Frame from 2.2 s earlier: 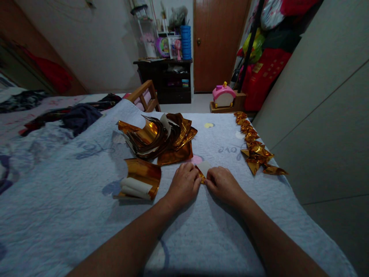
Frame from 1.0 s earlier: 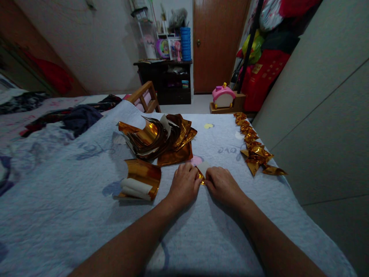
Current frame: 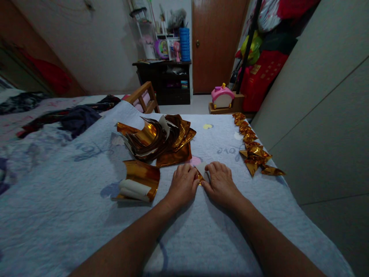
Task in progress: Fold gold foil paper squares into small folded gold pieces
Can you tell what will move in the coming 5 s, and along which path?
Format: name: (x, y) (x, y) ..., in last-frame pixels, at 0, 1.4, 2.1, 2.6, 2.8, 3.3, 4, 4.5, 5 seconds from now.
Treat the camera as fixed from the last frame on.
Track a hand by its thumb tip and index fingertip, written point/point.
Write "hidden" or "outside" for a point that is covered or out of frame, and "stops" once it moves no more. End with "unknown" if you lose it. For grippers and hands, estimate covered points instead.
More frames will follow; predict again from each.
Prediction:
small folded gold foil paper: (201, 175) (200, 176) (202, 173) (202, 170) (205, 182) (204, 185) stops
left hand: (197, 179)/(197, 180) (195, 180)/(198, 168) (201, 183)/(200, 159) (203, 177)/(201, 162) (201, 177)/(202, 164) (200, 177)/(203, 171) (200, 181)/(203, 174) (200, 181)/(203, 179) (203, 182)/(204, 180)
right hand: (203, 180)/(205, 173) (208, 180)/(205, 170) (206, 182)/(202, 161) (201, 179)/(204, 164) (206, 173)/(209, 157) (207, 173)/(205, 173) (208, 174)/(206, 176) (209, 174)/(204, 172) (208, 174)/(206, 175)

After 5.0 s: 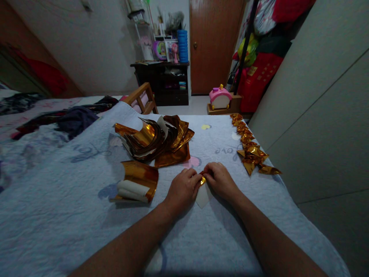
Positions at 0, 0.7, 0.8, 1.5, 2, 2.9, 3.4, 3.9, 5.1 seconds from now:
right hand: (206, 174)/(204, 175) (204, 174)/(202, 176) (205, 174)/(203, 176) (204, 177)/(202, 180) (205, 177)/(203, 179) (204, 178)/(203, 184) (204, 179)/(204, 185) (204, 181)/(204, 186) (207, 180)/(203, 183)

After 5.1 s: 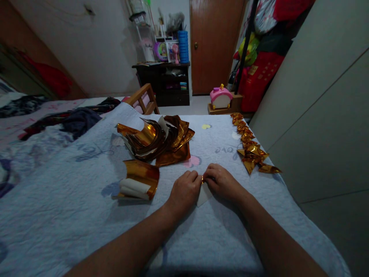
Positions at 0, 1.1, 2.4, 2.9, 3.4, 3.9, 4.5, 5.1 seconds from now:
left hand: (199, 183)/(201, 182) (197, 185)/(199, 185) (198, 185)/(200, 184) (196, 185)/(200, 183) (197, 185)/(200, 181) (196, 185)/(200, 183) (196, 185)/(200, 183) (196, 180)/(198, 171)
right hand: (207, 178)/(203, 182) (207, 179)/(203, 182) (208, 179)/(203, 182) (207, 178)/(203, 182) (207, 178)/(202, 181) (208, 181)/(201, 182) (217, 183)/(208, 184) (206, 174)/(206, 181)

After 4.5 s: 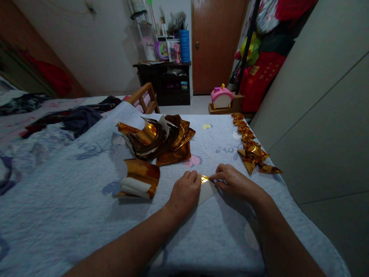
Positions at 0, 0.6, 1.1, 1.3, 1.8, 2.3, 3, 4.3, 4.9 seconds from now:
small folded gold foil paper: (205, 186) (201, 186) (200, 187) (201, 189) (200, 190) (200, 187) (198, 181) (197, 179) (196, 179)
left hand: (197, 185)/(200, 182) (196, 180)/(199, 171) (197, 179)/(199, 179) (198, 181)/(199, 182) (202, 178)/(201, 183) (199, 172)/(196, 179) (194, 167)/(192, 169) (192, 180)/(193, 181) (190, 184)/(194, 183)
right hand: (217, 183)/(208, 183) (206, 173)/(206, 180) (204, 178)/(204, 178) (204, 179)/(203, 179) (203, 178)/(205, 185) (207, 178)/(209, 183) (211, 180)/(204, 165) (197, 183)/(197, 186) (199, 181)/(199, 184)

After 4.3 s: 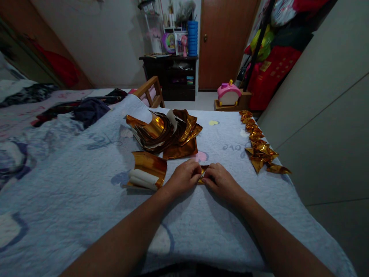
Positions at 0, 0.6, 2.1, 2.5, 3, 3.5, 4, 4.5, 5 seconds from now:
left hand: (198, 175)/(200, 176) (196, 179)/(200, 179) (199, 179)/(200, 178) (199, 180)/(200, 179) (200, 180)/(199, 179) (199, 180)/(200, 179) (197, 181)/(199, 181) (197, 181)/(206, 169) (200, 181)/(206, 175)
right hand: (203, 179)/(203, 181) (204, 176)/(205, 180) (204, 176)/(203, 178) (204, 176)/(203, 178) (204, 176)/(203, 177) (202, 177)/(202, 174) (210, 179)/(210, 168) (214, 172)/(218, 171) (216, 171)/(218, 173)

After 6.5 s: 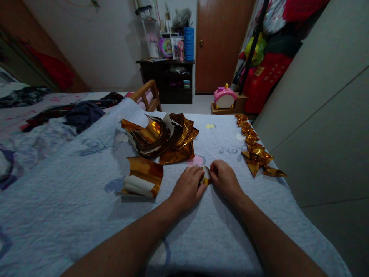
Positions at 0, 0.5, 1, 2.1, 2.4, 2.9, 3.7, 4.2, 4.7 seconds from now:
right hand: (213, 172)/(211, 173) (210, 174)/(207, 176) (207, 174)/(204, 176) (206, 174)/(203, 177) (207, 174)/(202, 177) (209, 173)/(204, 175) (211, 173)/(204, 172) (211, 176)/(203, 175) (209, 176)/(203, 175)

